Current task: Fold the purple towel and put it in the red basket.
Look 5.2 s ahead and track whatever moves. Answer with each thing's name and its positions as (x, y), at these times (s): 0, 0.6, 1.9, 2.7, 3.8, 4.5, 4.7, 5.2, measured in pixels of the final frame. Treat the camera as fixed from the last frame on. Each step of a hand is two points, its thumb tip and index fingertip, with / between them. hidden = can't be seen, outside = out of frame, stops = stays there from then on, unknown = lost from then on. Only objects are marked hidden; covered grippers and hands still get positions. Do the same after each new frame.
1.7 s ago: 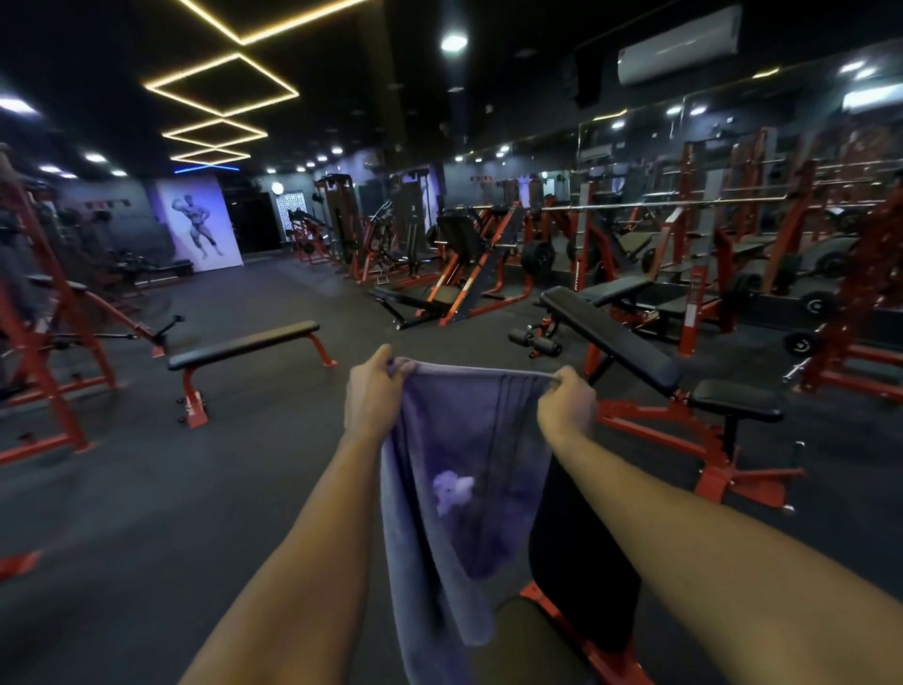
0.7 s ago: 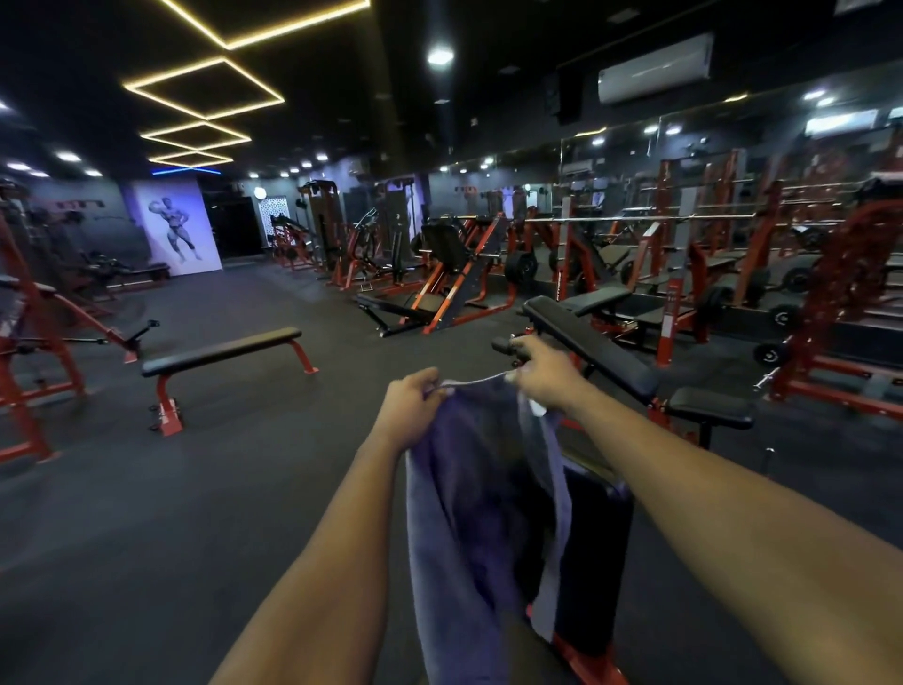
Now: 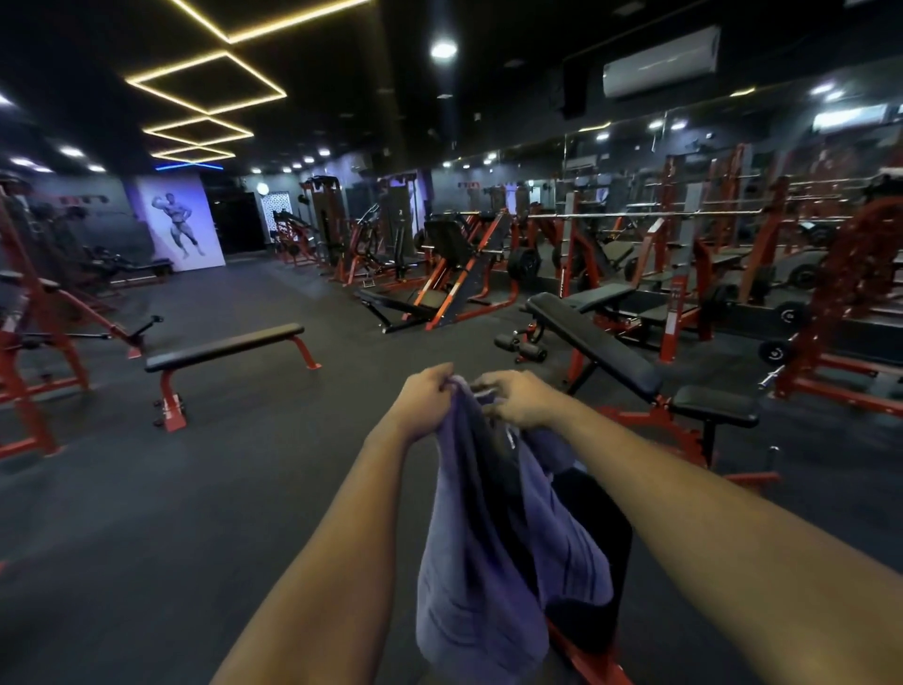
purple striped towel: (497, 530) (481, 494) (468, 542) (499, 545) (471, 508) (480, 536) (468, 499) (476, 558)
left hand: (446, 391)/(447, 397) (428, 443)/(426, 448) (445, 392)/(439, 376) (459, 402)/(457, 388) (324, 415)/(325, 396) (328, 427)/(328, 415) (310, 417)/(305, 396) (374, 424)/(373, 424)
right hand: (488, 409)/(474, 396) (549, 343)/(541, 346) (457, 403)/(466, 406) (459, 403)/(472, 404) (608, 417)/(608, 416) (601, 413)/(602, 413) (601, 383)/(608, 390) (529, 399)/(538, 405)

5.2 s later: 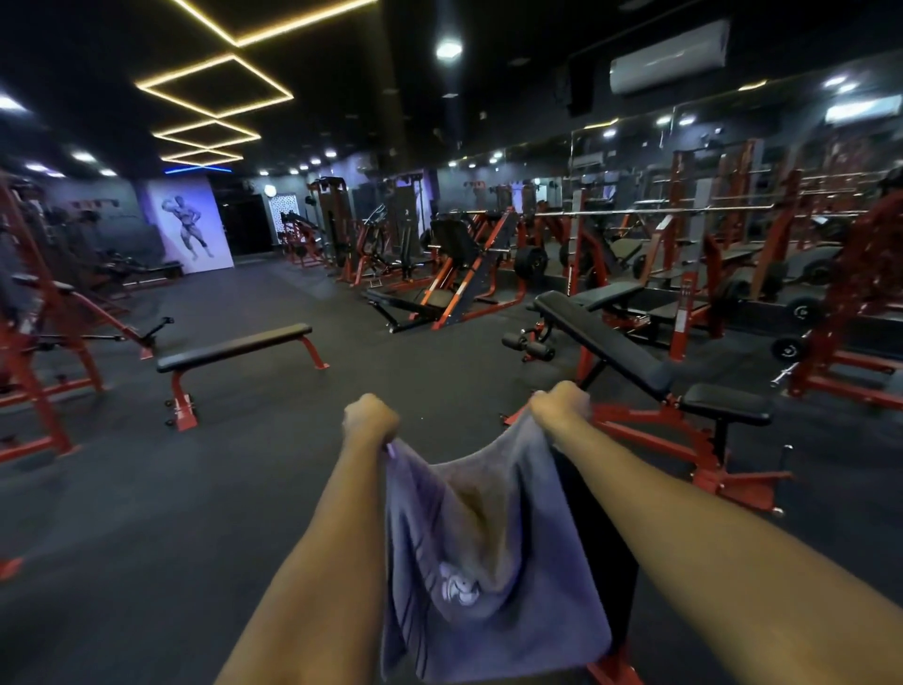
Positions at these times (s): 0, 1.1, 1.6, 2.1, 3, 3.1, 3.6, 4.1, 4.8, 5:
purple striped towel: (487, 558) (464, 530) (457, 524) (494, 461) (555, 511) (547, 504) (522, 554) (482, 575) (482, 569) (498, 566)
left hand: (384, 423)/(382, 423) (437, 433)/(440, 395) (404, 483)/(404, 480) (457, 495)/(450, 464) (477, 544)/(480, 531) (460, 534)/(451, 529) (436, 480)/(421, 465) (485, 434)/(468, 428) (425, 439)/(438, 424) (444, 509)/(444, 461)
right hand: (539, 398)/(548, 404) (464, 399)/(465, 393) (474, 393)/(474, 386) (501, 321)/(496, 320) (645, 346)/(636, 353) (653, 353)/(652, 362) (588, 409)/(591, 412) (490, 436)/(493, 435) (497, 442)/(491, 434) (517, 429)/(505, 423)

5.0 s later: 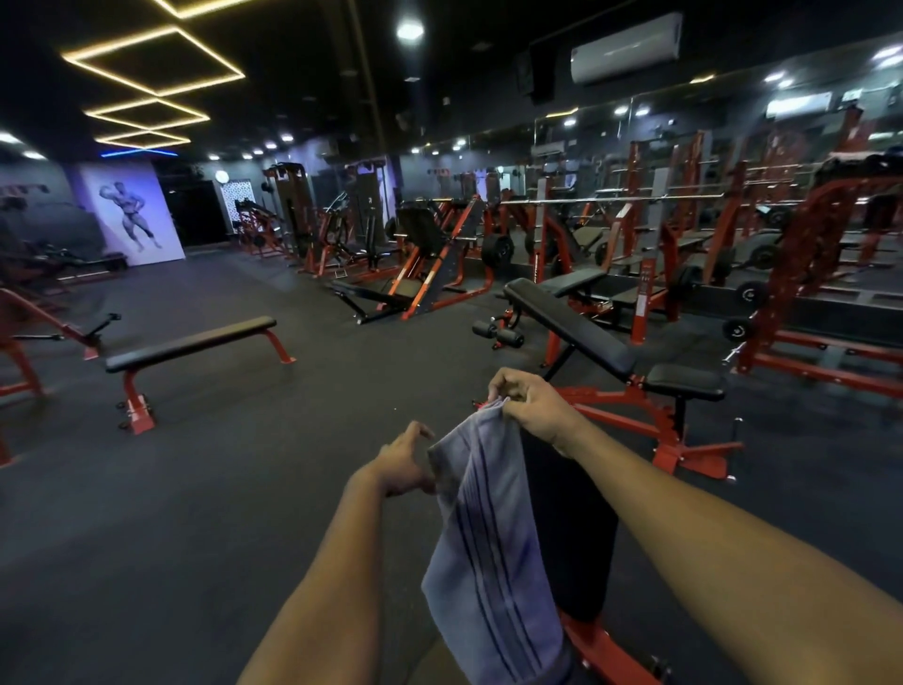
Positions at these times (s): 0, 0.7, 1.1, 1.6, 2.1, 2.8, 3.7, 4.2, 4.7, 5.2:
purple striped towel: (491, 544) (516, 505) (515, 533) (464, 500) (471, 555) (485, 659) (703, 529) outside outside outside
left hand: (435, 493)/(432, 447) (466, 514)/(475, 510) (442, 498)/(439, 486) (402, 428)/(414, 405) (418, 577)/(414, 583) (457, 644)/(426, 651) (654, 507)/(633, 495) outside outside outside
right hand: (505, 411)/(493, 406) (558, 411)/(539, 403) (571, 440)/(558, 433) (529, 425)/(523, 411) (535, 578)/(537, 586) (512, 655)/(538, 648) (761, 542)/(759, 540) outside outside outside

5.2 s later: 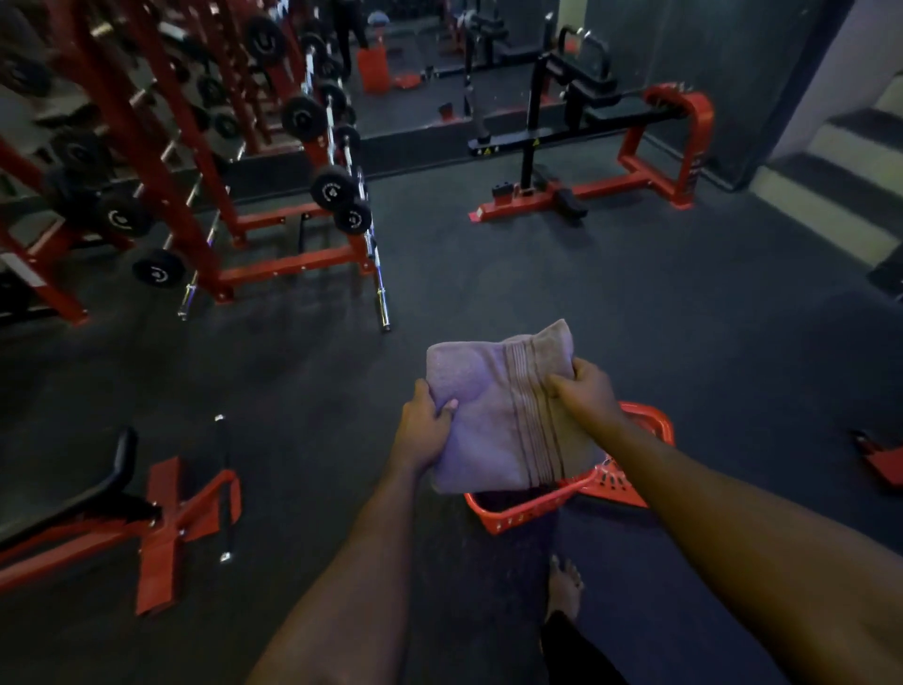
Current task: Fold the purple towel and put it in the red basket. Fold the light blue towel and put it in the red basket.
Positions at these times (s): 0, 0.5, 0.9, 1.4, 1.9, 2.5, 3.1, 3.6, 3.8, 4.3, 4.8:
purple striped towel: (508, 412) (513, 377) (517, 388) hidden hidden hidden hidden hidden hidden hidden hidden
left hand: (453, 403)/(435, 404) (471, 387)/(461, 386) (519, 338)/(515, 337) (871, 409)/(871, 404) outside unknown
right hand: (551, 383)/(549, 382) (540, 368)/(557, 367) (594, 344)/(592, 355) outside unknown

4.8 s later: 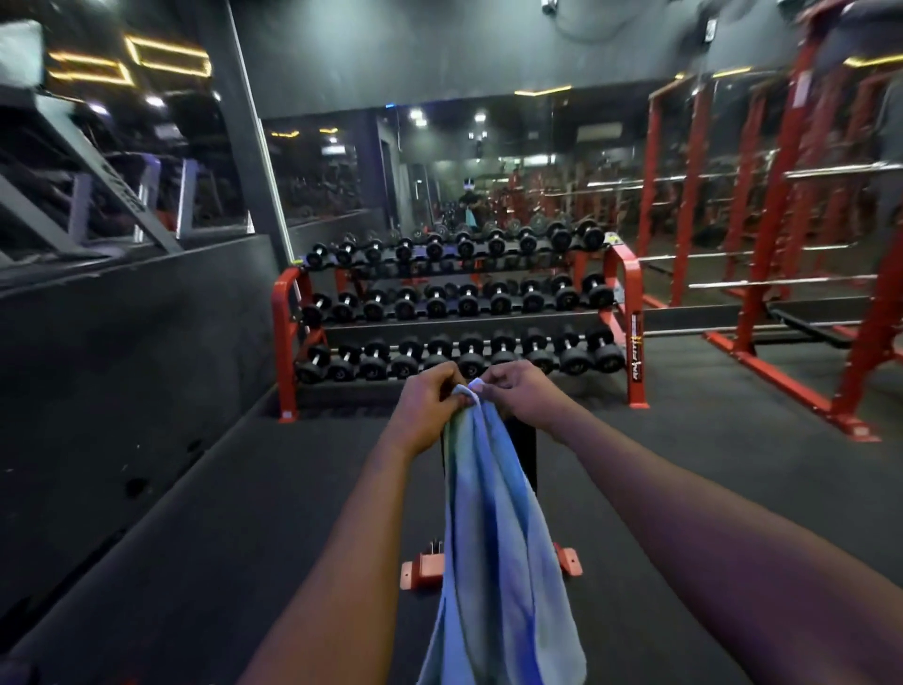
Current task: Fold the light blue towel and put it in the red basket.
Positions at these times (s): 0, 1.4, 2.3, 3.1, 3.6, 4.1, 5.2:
light blue towel: (497, 551) (541, 513) (516, 547) (501, 519) (517, 552) (505, 530) outside
left hand: (474, 402)/(460, 399) (430, 520)/(421, 522) (388, 442)/(366, 444) (475, 447)/(471, 411) (465, 448)/(463, 445) (468, 513)/(472, 511) (502, 592)/(489, 586)
right hand: (473, 387)/(477, 398) (676, 352)/(673, 354) (686, 414)/(693, 411) (512, 419)/(511, 412) (587, 433)/(580, 429) (578, 486)/(580, 493) (545, 603)/(554, 603)

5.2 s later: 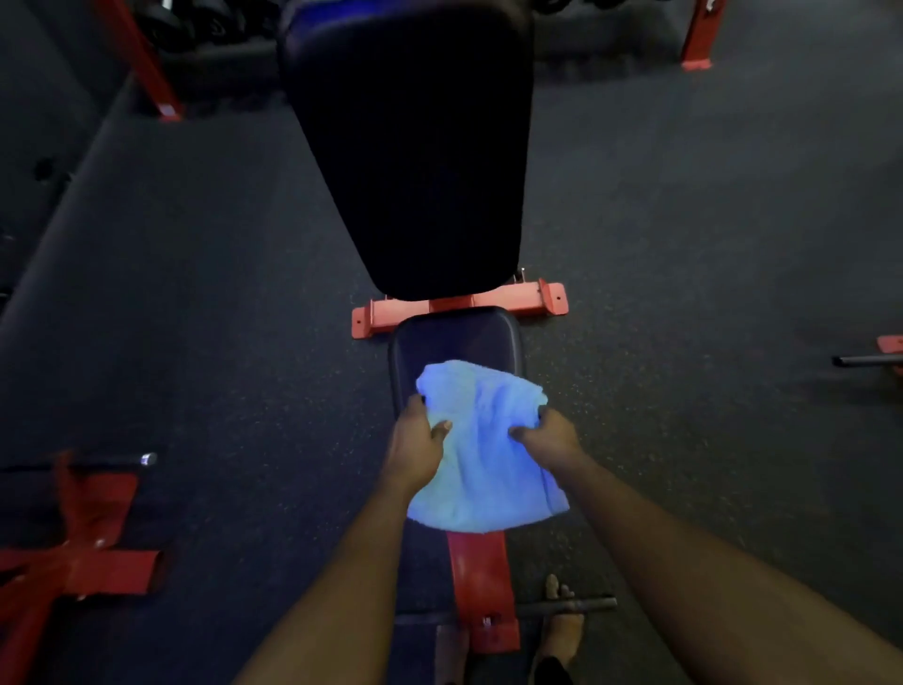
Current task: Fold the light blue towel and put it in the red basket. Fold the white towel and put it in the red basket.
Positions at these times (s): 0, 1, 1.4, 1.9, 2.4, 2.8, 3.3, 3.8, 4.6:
light blue towel: (483, 445) outside hidden outside outside outside hidden hidden hidden

